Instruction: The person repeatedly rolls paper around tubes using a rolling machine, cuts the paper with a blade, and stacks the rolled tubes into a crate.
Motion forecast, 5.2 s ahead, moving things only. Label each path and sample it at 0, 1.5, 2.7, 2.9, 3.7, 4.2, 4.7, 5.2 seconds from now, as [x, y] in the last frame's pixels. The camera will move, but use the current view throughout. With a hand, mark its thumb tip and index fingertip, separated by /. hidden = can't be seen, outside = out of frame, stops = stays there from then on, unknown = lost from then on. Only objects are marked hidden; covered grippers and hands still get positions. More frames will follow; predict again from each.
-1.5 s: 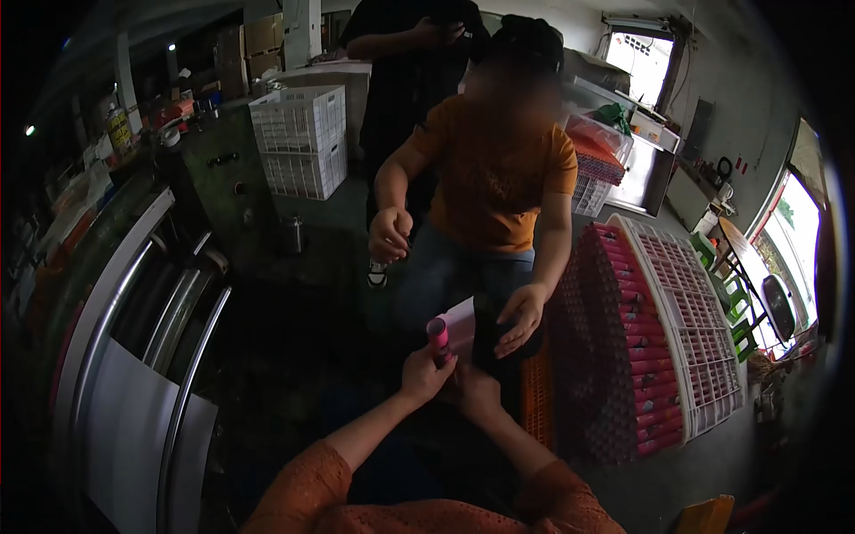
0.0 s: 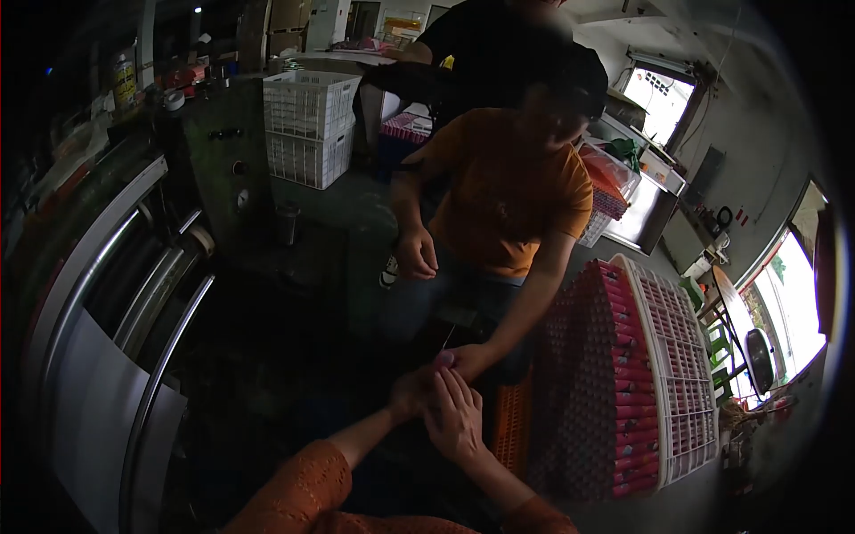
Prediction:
pink patterned paper roll: [444, 363] [272, 453] stops
pink patterned wrapping paper with white backing: [114, 427] [114, 427] [121, 488] [132, 481] [138, 480] [142, 484] stops
left hand: [421, 370]/[424, 366] [179, 496]/[169, 489] unknown
right hand: [428, 410]/[438, 372] [226, 486]/[217, 469] [132, 461]/[128, 452] [116, 433]/[115, 426] [126, 470]/[121, 457] [127, 478]/[124, 458] [117, 466]/[115, 455] [115, 465]/[89, 435]

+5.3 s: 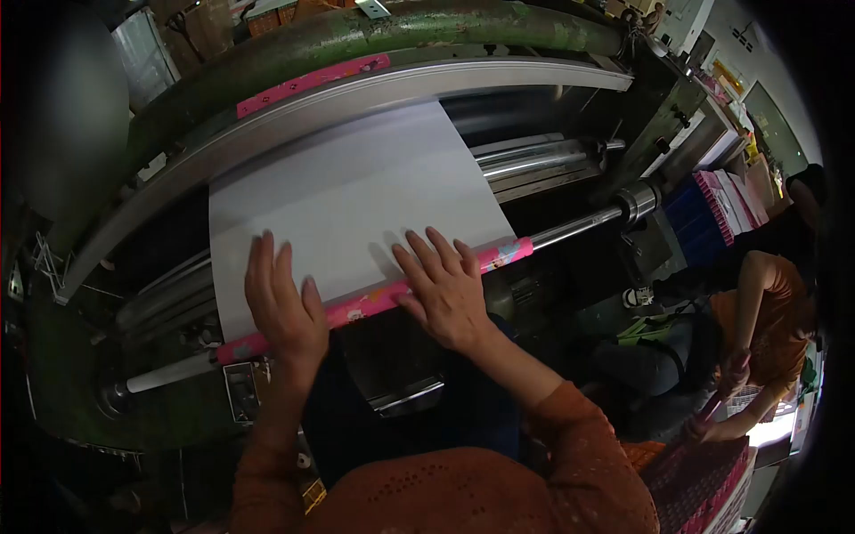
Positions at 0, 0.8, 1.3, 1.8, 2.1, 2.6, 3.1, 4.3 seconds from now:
pink patterned wrapping paper with white backing: [377, 300] [372, 292] [372, 292] [372, 292] [372, 292] [372, 292] [328, 319] [381, 300]
flat metal cutting blade: hidden [372, 13] [326, 354] hidden hidden hidden [215, 287] [372, 16]
left hand: [316, 278]/[283, 242] [355, 382]/[348, 373] [335, 368]/[339, 361] [368, 375]/[360, 367] [371, 378]/[362, 372] [371, 374]/[362, 371] [299, 365]/[274, 342] [292, 349]/[274, 334]
right hand: [403, 293]/[403, 246] [389, 41]/[412, 42] [352, 356]/[352, 346] [459, 365]/[461, 358] [461, 366]/[462, 360] [462, 364]/[465, 359] [226, 283]/[226, 278] [381, 7]/[399, 15]

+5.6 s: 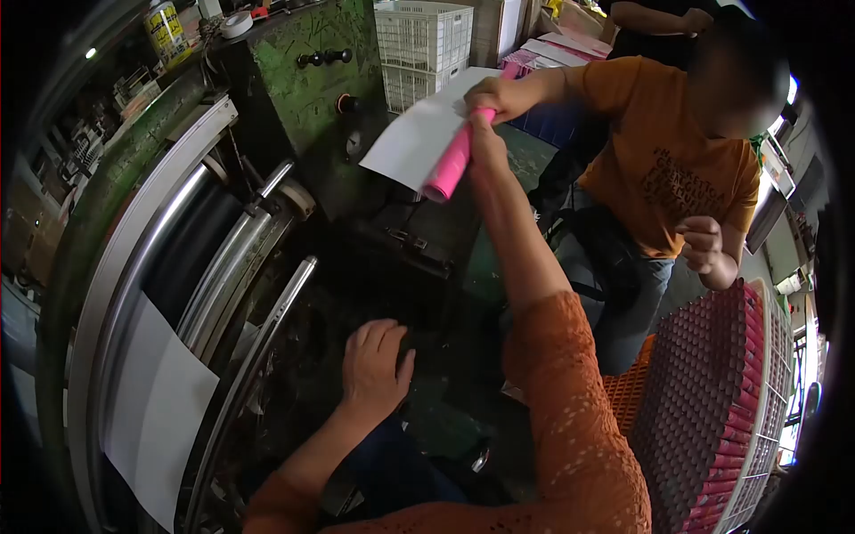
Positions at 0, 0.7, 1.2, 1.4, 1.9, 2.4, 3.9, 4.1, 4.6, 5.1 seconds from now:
pink patterned wrapping paper with white backing: [454, 158] [454, 464] [557, 437] [579, 431] [584, 409] [583, 413] [628, 410] [640, 447] [678, 472] [721, 429]
left hand: [409, 352]/[403, 328] [457, 520]/[440, 495] [553, 464]/[546, 453] [583, 454]/[578, 439] [578, 424]/[583, 408] [573, 423]/[577, 413] [707, 413]/[698, 377] [631, 472]/[630, 453] [604, 491]/[602, 478] [689, 425]/[689, 412]
right hand: [470, 110]/[466, 124] [461, 467]/[430, 469] [565, 463]/[595, 430] [562, 449]/[572, 430] [566, 418]/[571, 414] [579, 434]/[606, 397] [552, 517]/[559, 502] [574, 512]/[570, 501] [649, 474]/[641, 466] [716, 418]/[705, 415]

